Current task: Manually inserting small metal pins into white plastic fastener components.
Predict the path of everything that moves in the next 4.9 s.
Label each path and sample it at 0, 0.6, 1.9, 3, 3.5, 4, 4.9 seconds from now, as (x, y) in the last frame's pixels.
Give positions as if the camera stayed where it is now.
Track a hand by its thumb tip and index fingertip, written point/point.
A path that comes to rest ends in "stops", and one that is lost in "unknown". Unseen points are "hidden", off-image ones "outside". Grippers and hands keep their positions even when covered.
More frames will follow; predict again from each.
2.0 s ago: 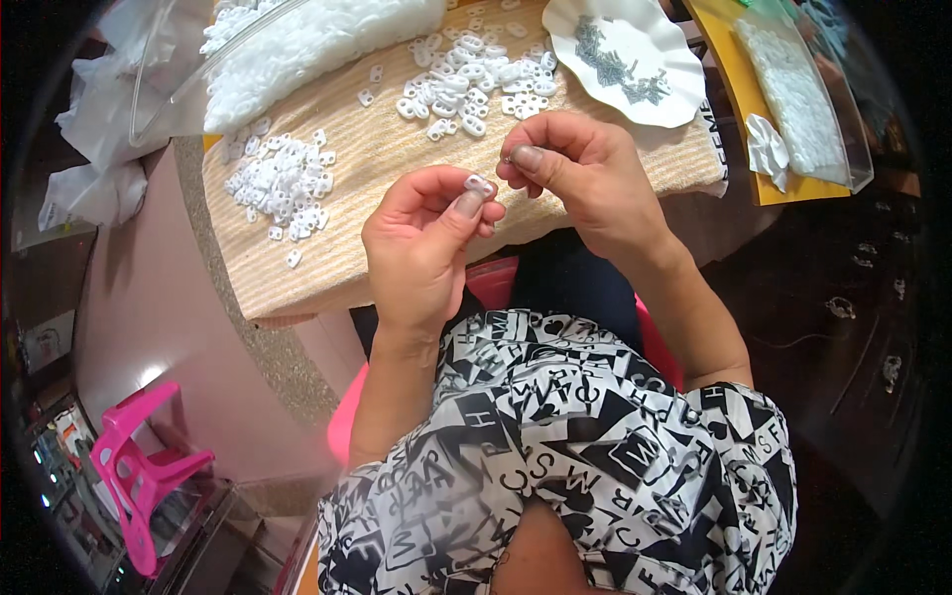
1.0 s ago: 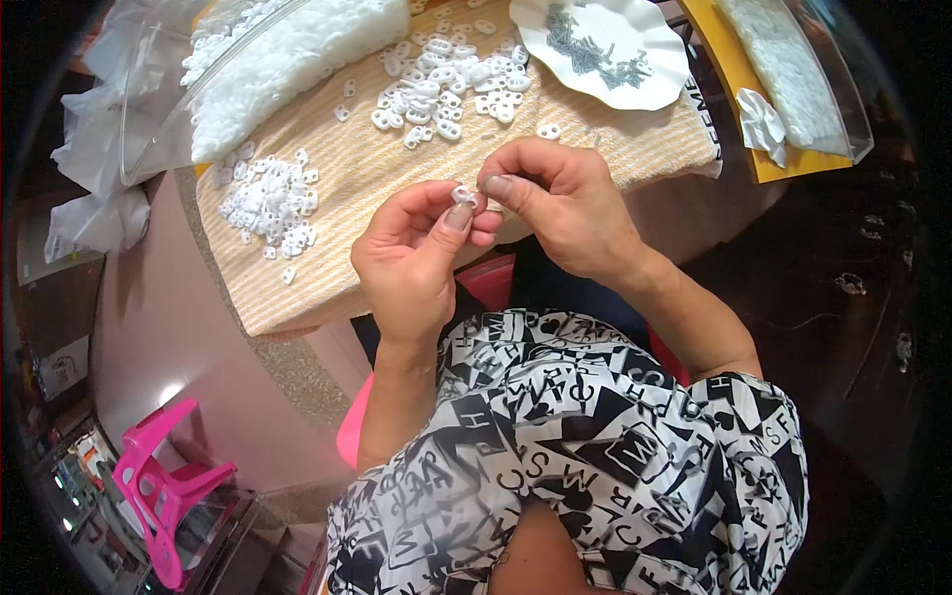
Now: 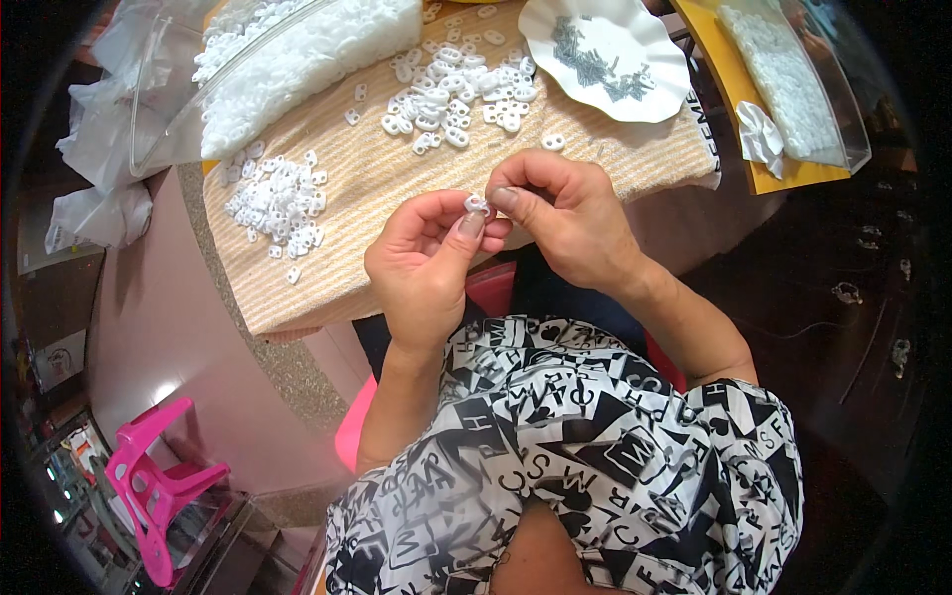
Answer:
white two-hole plastic insert: (476, 205) (480, 218) (397, 181) (455, 201) (472, 211) (471, 210) (480, 215)
white oval fastener shell: hidden hidden hidden (506, 166) (509, 183) (501, 194) (497, 201)
left hand: (474, 214)/(470, 196) (480, 225)/(481, 216) (400, 191)/(392, 170) (454, 209)/(454, 192) (469, 219)/(468, 201) (467, 219)/(464, 195) (474, 225)/(474, 203)
right hand: (501, 193)/(496, 203) (495, 220)/(500, 213) (492, 110)/(488, 98) (518, 180)/(500, 162) (516, 187)/(497, 174) (512, 204)/(504, 187) (514, 212)/(502, 194)

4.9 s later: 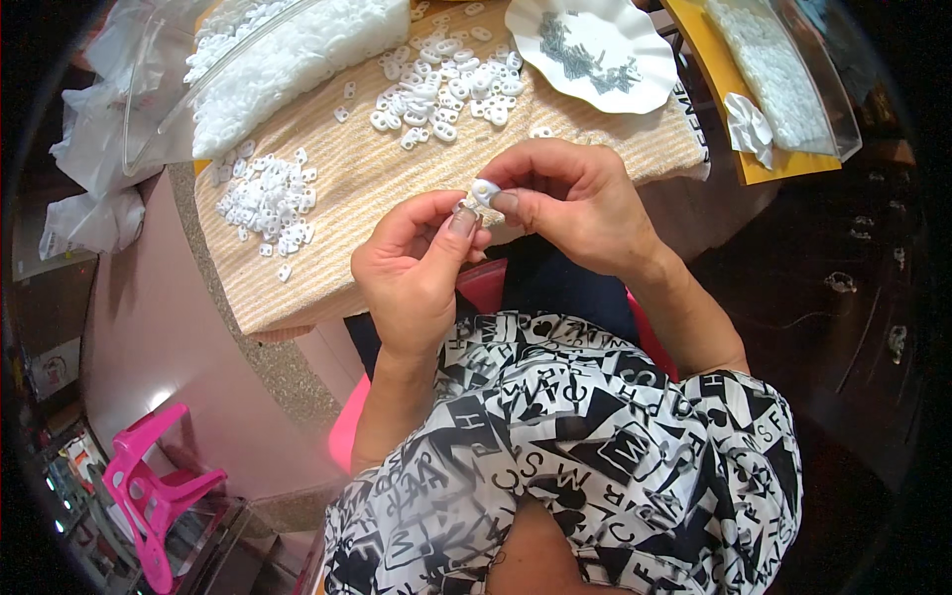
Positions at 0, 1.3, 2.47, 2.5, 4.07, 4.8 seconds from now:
white two-hole plastic insert: (469, 207) (475, 228) (478, 234) (477, 229) hidden hidden
white oval fastener shell: (485, 192) (482, 215) (483, 224) (483, 219) hidden hidden
left hand: (462, 216)/(462, 195) (483, 241)/(469, 192) (494, 257)/(479, 210) (492, 256)/(477, 203) (454, 197)/(442, 176) (474, 512)/(478, 511)
right hand: (502, 202)/(489, 184) (495, 208)/(482, 200) (496, 224)/(488, 220) (495, 219)/(487, 214) (641, 62)/(636, 52) (572, 62)/(561, 52)

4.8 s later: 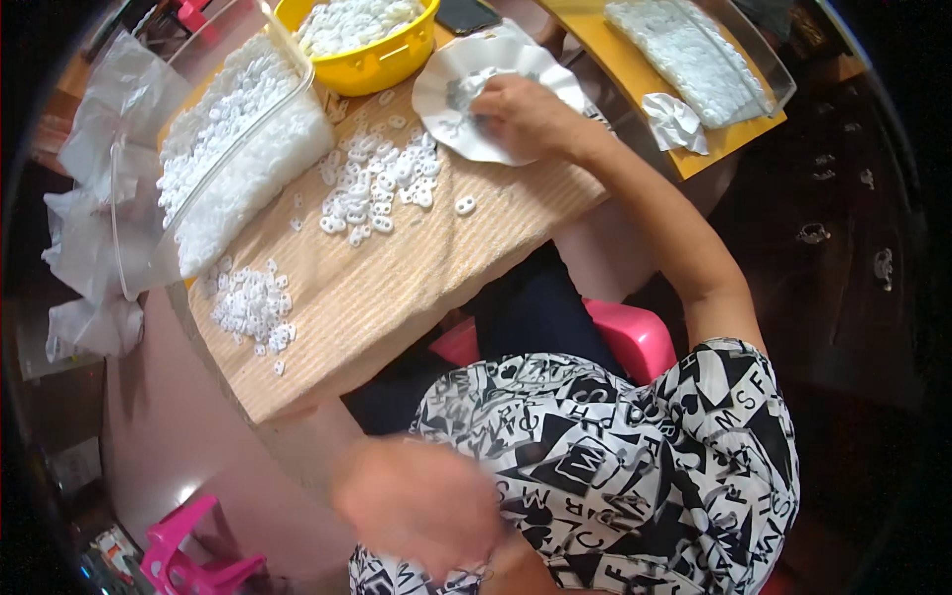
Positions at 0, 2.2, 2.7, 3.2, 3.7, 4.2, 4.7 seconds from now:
left hand: (443, 538)/(453, 538) outside (413, 537)/(413, 526) (400, 531)/(396, 523) (400, 533)/(388, 527) (376, 405)/(361, 404) (321, 234)/(322, 220)
right hand: (488, 120)/(476, 113) outside (615, 382)/(598, 354) (617, 189)/(621, 170) (556, 89)/(555, 84) (540, 95)/(544, 88) (532, 92)/(526, 81)

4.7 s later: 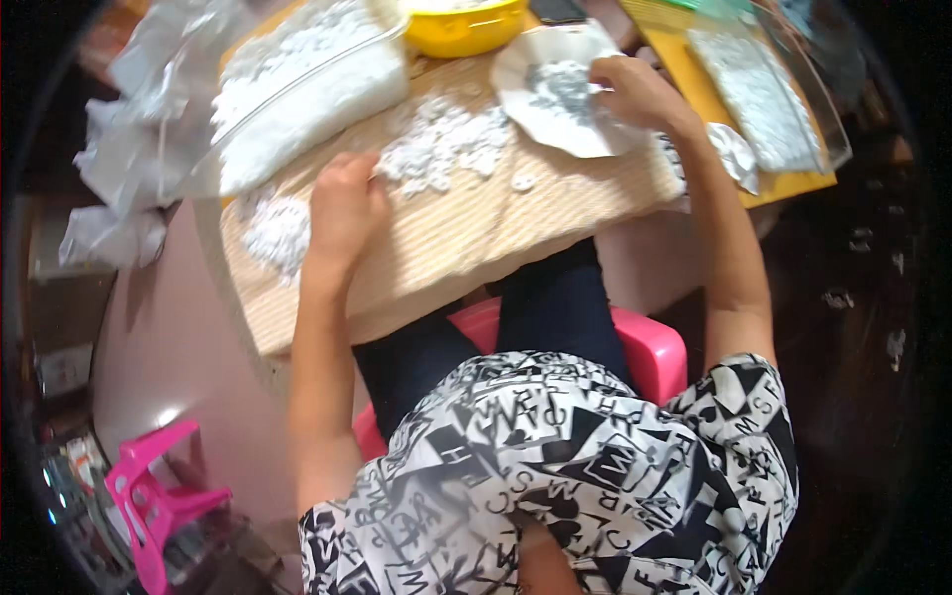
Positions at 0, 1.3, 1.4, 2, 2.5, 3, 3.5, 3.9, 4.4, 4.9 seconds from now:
white two-hole plastic insert: hidden hidden hidden hidden hidden (413, 201) (431, 235) (442, 243) (456, 249) (454, 249)
small metal pin: hidden hidden hidden hidden hidden hidden (440, 230) (453, 239) (460, 238) (461, 240)
left hand: (372, 180)/(376, 167) (368, 187)/(366, 164) (376, 186)/(371, 161) (380, 196)/(379, 176) (404, 191)/(410, 176) (408, 207)/(406, 193) (434, 247)/(420, 229) (443, 251)/(437, 231) (452, 255)/(449, 228) (453, 248)/(447, 236)
right hand: (603, 93)/(600, 82) (604, 76)/(593, 66) (602, 72)/(596, 68) (594, 81)/(592, 75) (596, 90)/(595, 85) (582, 87)/(578, 86) (451, 228)/(446, 232) (463, 241)/(455, 243) (473, 232)/(465, 236) (470, 243)/(462, 248)

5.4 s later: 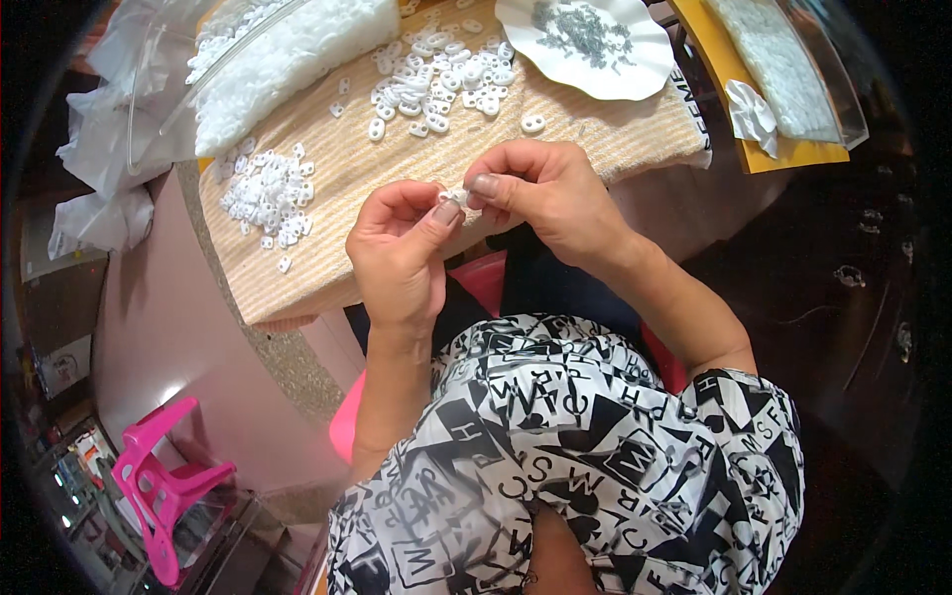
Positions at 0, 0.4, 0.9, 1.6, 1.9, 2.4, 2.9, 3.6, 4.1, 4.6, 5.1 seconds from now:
white two-hole plastic insert: (454, 198) (464, 201) (473, 208) (467, 217) (461, 201) (405, 183) (414, 186) (450, 204) (460, 207) stops
small metal pin: (464, 189) (470, 191) (472, 198) (471, 210) hidden hidden hidden hidden hidden hidden hidden
white oval fastener shell: (437, 122) (437, 122) (437, 122) (437, 122) (437, 122) (437, 122) (439, 121) (474, 185) (483, 202) (476, 192) (488, 185)
left hand: (445, 206)/(434, 188) (449, 209)/(447, 188) (460, 215)/(455, 194) (465, 215)/(455, 205) (444, 197)/(438, 182) (403, 192)/(394, 173) (408, 199)/(399, 175) (440, 214)/(437, 190) (451, 220)/(447, 195) (456, 220)/(455, 197) (449, 218)/(445, 196)
right hand: (480, 184)/(471, 191) (482, 185)/(473, 196) (479, 193)/(478, 201) (479, 208)/(481, 210) (489, 174)/(475, 165) (478, 114)/(469, 99) (455, 124)/(445, 113) (488, 192)/(468, 177) (490, 203)/(469, 185) (483, 195)/(458, 180) (504, 188)/(487, 172)

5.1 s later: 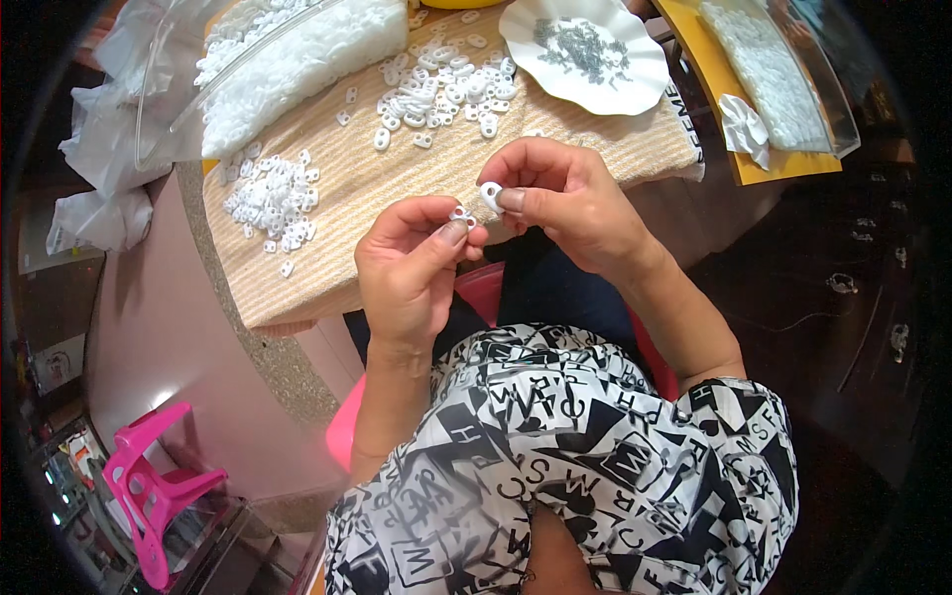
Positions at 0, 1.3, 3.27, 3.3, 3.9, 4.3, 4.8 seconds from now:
white oval fastener shell: (491, 195) (480, 212) (479, 210) (479, 209) hidden hidden hidden
left hand: (452, 226)/(449, 204) (473, 235)/(464, 204) (484, 241)/(467, 190) (484, 241)/(467, 189) (452, 209)/(440, 190) (396, 175)/(389, 158) (333, 123)/(335, 106)
right hand: (506, 198)/(489, 183) (492, 213)/(475, 199) (498, 212)/(482, 203) (497, 211)/(481, 202) outside (614, 31)/(613, 19) (612, 43)/(603, 33)

